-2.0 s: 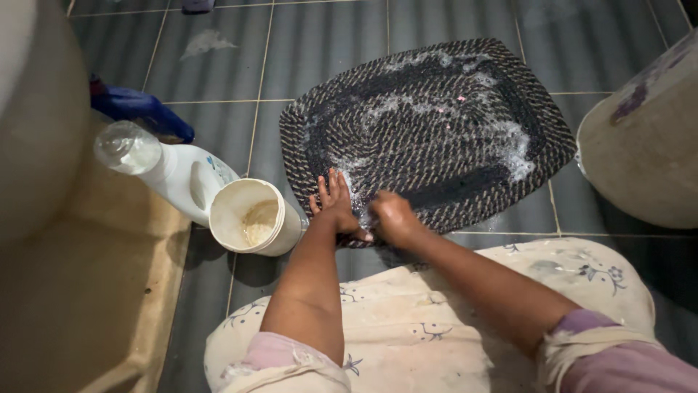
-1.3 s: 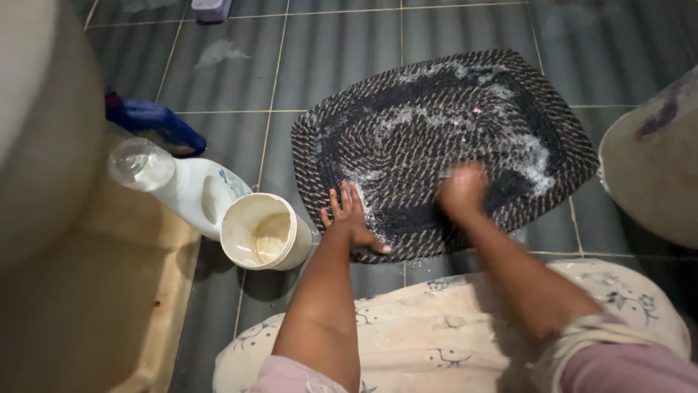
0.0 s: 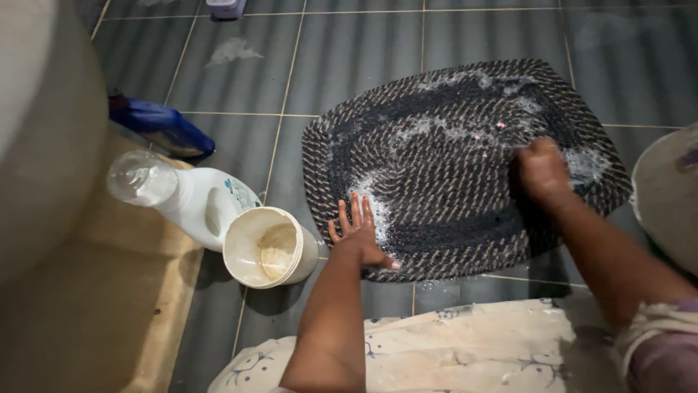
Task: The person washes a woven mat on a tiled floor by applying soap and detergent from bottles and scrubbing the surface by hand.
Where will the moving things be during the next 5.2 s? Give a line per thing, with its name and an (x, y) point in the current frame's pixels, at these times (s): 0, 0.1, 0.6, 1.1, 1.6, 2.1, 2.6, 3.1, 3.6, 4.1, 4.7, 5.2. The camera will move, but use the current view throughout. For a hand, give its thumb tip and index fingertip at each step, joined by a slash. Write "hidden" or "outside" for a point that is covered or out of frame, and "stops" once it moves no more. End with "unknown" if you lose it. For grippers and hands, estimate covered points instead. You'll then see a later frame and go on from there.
small green scrubbing pad: hidden hidden (400, 208) (440, 201) (480, 195) (400, 216) (360, 141) (378, 203) (370, 178) (364, 158) hidden hidden
left hand: (396, 271)/(362, 195) (395, 270)/(362, 195) (397, 271)/(363, 196) (403, 280)/(368, 210) (408, 274)/(369, 214) (407, 275)/(359, 205) (412, 271)/(365, 206) (411, 270)/(365, 212) (407, 272)/(368, 205) (406, 273)/(374, 201) (405, 270)/(371, 200) (404, 264)/(376, 192)
right hand: (511, 156)/(516, 160) (511, 161)/(517, 156) (409, 209)/(408, 206) (467, 210)/(467, 211) (480, 210)/(478, 203) (416, 228)/(407, 214) (368, 154)/(361, 147) (387, 212)/(375, 204) (470, 128)/(476, 123) (372, 155)/(369, 152) (417, 122)/(417, 125) (496, 124)/(497, 124)

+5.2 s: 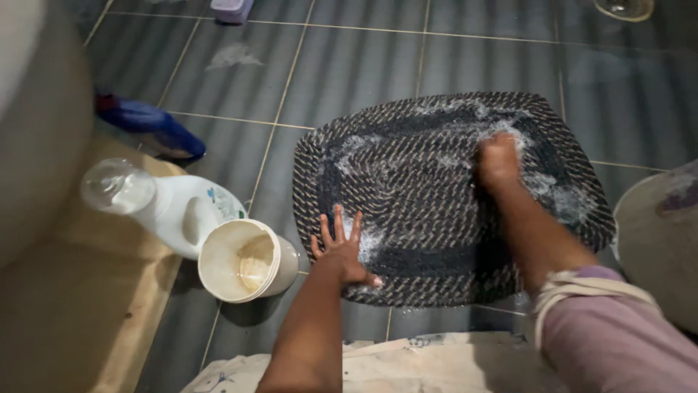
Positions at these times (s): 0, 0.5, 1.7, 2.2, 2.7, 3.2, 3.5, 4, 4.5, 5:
small green scrubbing pad: hidden (383, 172) hidden (386, 231) (380, 236) (373, 241) (367, 237) (343, 164) (358, 230) (353, 171)
left hand: (379, 287)/(357, 212) (377, 285)/(358, 208) (375, 284)/(358, 208) (374, 287)/(357, 214) (380, 289)/(359, 216) (384, 284)/(362, 227) (386, 247)/(377, 236) (345, 167)/(349, 169) (363, 238)/(362, 234) (355, 175)/(353, 173)
right hand: (482, 154)/(483, 154) (395, 182)/(393, 180) (526, 206)/(526, 206) (394, 237)/(394, 232) (492, 221)/(495, 225) (405, 237)/(405, 228) (409, 240)/(414, 225) stops

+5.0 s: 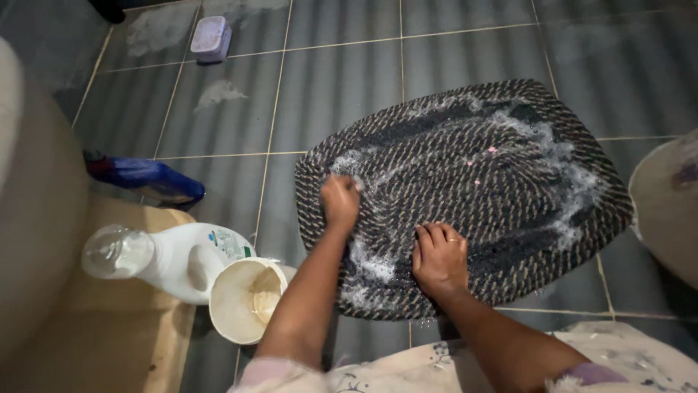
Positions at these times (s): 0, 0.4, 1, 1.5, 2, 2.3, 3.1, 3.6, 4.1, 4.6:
small green scrubbing pad: (353, 184) (379, 209) (393, 237) (377, 140) (406, 229) (371, 146) (374, 154) (391, 237) (355, 144) (380, 221)
left hand: (355, 188)/(353, 187) (373, 210)/(376, 209) (390, 231)/(391, 228) (374, 142)/(377, 140) (402, 227)/(406, 225) (368, 150)/(372, 148) (369, 161)/(373, 158) (389, 239)/(392, 236) (351, 149)/(354, 148) (369, 221)/(374, 219)

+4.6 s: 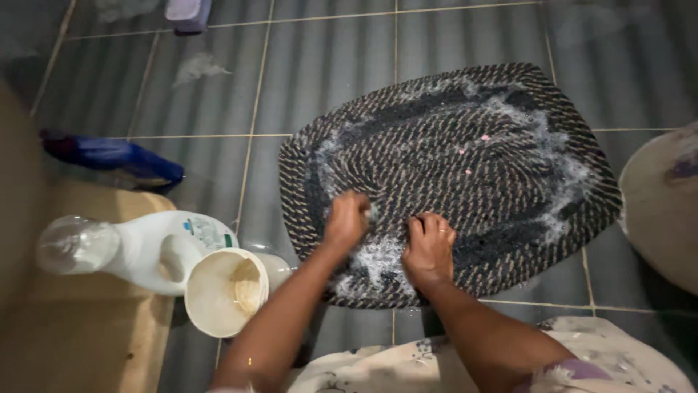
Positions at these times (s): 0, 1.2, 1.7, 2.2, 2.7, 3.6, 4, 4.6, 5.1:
small green scrubbing pad: (369, 211) (311, 146) (341, 189) (376, 239) (387, 235) hidden hidden hidden hidden
left hand: (357, 210)/(363, 208) (308, 146)/(310, 149) (352, 233)/(351, 235) (380, 251)/(367, 233) (385, 290)/(347, 222) (388, 292)/(347, 221) (388, 292)/(347, 220) (390, 294)/(349, 222) (388, 291)/(354, 220)
right hand: (410, 240)/(410, 218) (412, 239)/(412, 217) (412, 238)/(412, 219) (414, 230)/(414, 221) (374, 250)/(378, 245) (417, 238)/(413, 237) (534, 211)/(528, 207) (429, 234)/(426, 227) (445, 210)/(446, 208)

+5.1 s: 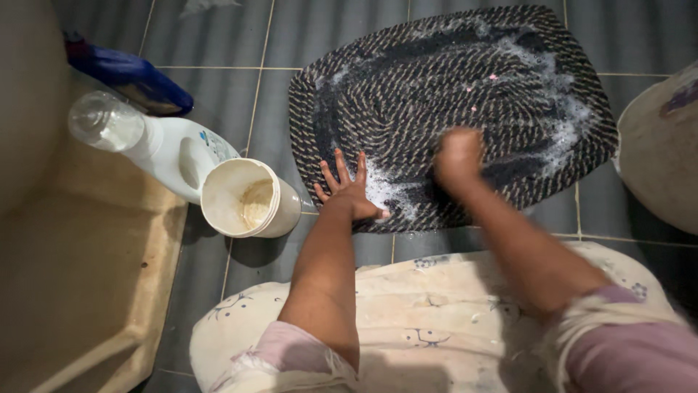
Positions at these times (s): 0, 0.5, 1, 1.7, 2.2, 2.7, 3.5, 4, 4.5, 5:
small green scrubbing pad: hidden hidden (387, 158) (381, 140) hidden hidden hidden hidden hidden (370, 95)
right hand: (448, 153)/(450, 152) (532, 134)/(535, 129) (398, 166)/(394, 161) (388, 155)/(383, 151) (511, 106)/(513, 108) (417, 130)/(413, 128) (402, 129)/(399, 125) (462, 89)/(461, 90) (493, 83)/(496, 78) (385, 103)/(381, 98)

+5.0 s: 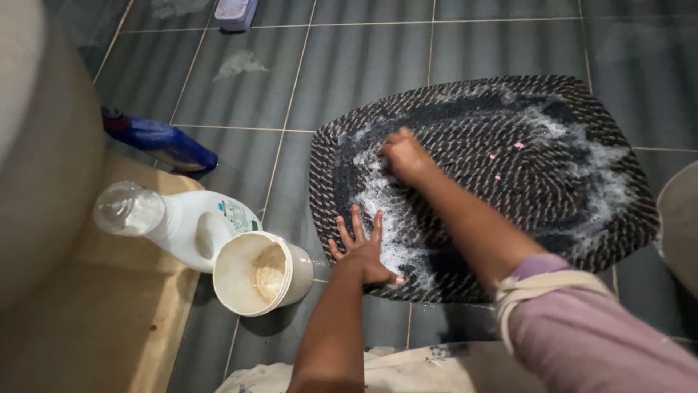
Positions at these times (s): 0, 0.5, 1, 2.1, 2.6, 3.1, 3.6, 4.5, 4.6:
small green scrubbing pad: (385, 152) hidden hidden hidden hidden hidden (509, 167) (497, 157) (496, 155)
right hand: (400, 160)/(396, 154) (505, 122)/(506, 124) (440, 133)/(438, 132) (497, 144)/(499, 140) (447, 185)/(437, 181) (524, 174)/(525, 171) (519, 164)/(521, 160) (484, 165)/(483, 160) (482, 167)/(482, 164)

